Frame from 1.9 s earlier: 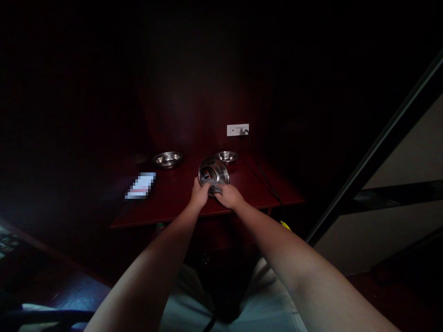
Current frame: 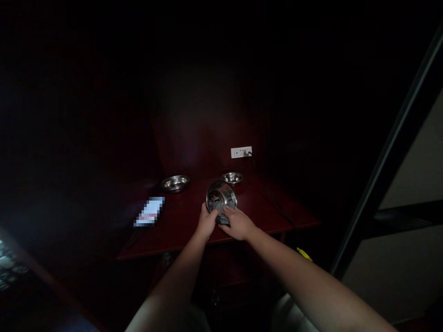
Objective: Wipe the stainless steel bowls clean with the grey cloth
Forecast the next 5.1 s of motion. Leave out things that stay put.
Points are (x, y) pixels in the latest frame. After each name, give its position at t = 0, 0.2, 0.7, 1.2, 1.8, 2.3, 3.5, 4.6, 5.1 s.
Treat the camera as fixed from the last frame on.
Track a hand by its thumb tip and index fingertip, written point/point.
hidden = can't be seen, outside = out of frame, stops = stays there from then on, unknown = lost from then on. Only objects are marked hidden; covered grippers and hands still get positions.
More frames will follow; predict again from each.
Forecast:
deep stainless steel bowl: (221, 200) (221, 201) (222, 202) (222, 201) (222, 200) (221, 200) hidden (215, 180) (214, 179)
grey cloth: (223, 218) (221, 218) (220, 221) (221, 222) (222, 221) (221, 221) (220, 219) (214, 182) (213, 182)
right hand: (219, 227)/(220, 212) (217, 227)/(221, 213) (216, 230)/(215, 215) (219, 230)/(217, 214) (221, 231)/(217, 214) (222, 229)/(217, 214) (219, 226)/(218, 214) (215, 192)/(210, 177) (214, 193)/(209, 178)

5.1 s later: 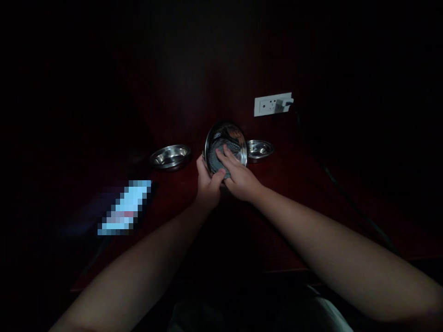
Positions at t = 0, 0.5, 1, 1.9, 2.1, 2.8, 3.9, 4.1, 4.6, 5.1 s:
grey cloth: (224, 158) (224, 161) (221, 177) (233, 157) (231, 173) (232, 171) (236, 166) (234, 169) (232, 172) (231, 175)
left hand: (223, 170)/(211, 151) (221, 169)/(211, 151) (215, 167)/(207, 154) (214, 166)/(211, 155) (215, 166)/(212, 156) (220, 166)/(215, 155) (218, 165)/(215, 155) (219, 164)/(215, 155) stops
right hand: (225, 176)/(217, 150) (230, 177)/(219, 155) (226, 184)/(218, 184) (241, 175)/(225, 154) (235, 189)/(220, 176) (228, 183)/(222, 183) (234, 183)/(224, 173) (232, 185)/(222, 178) (230, 184)/(222, 180) (228, 187)/(223, 181)

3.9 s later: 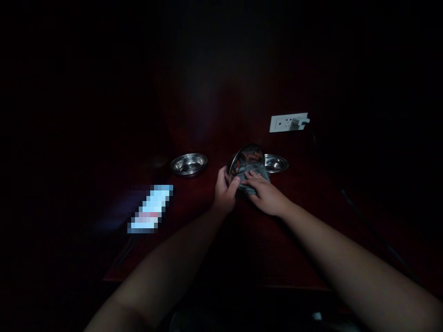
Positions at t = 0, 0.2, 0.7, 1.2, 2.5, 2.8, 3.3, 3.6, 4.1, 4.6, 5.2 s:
grey cloth: (252, 179) (250, 182) (249, 184) (248, 187) stops
right hand: (250, 195)/(240, 185) (247, 197)/(238, 189) (246, 196)/(238, 192) (244, 199)/(239, 192) (245, 196)/(239, 191) (244, 196)/(240, 192) (245, 196)/(240, 191) (245, 199)/(240, 190) (245, 198)/(240, 190) (245, 198)/(240, 191) (249, 195)/(245, 192)

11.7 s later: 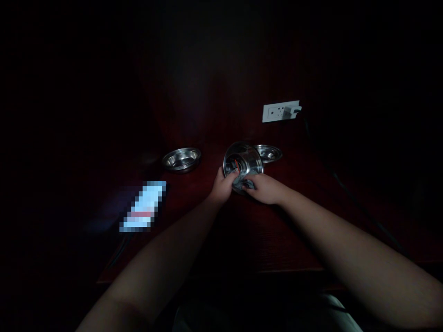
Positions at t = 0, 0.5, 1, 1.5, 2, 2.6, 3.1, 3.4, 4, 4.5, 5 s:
deep stainless steel bowl: (243, 165) (244, 162) (247, 158) (251, 161) (241, 158) (239, 157) (240, 159) (242, 160) (241, 161) stops
grey cloth: (243, 184) (246, 181) (247, 167) (248, 161) (243, 176) (241, 181) stops
left hand: (237, 172)/(233, 165) (241, 172)/(233, 162) (246, 177)/(239, 159) (247, 179)/(241, 160) (238, 172)/(230, 158) (229, 167)/(228, 160) (230, 168)/(228, 161) (232, 169)/(230, 161) stops
right hand: (244, 188)/(240, 186) (243, 184)/(236, 180) (246, 175)/(238, 162) (248, 178)/(241, 157) (247, 188)/(234, 177) (240, 192)/(231, 179) (247, 187)/(232, 179) (250, 187)/(232, 180) (248, 188)/(229, 180) (248, 190)/(230, 181) (244, 192)/(233, 184)

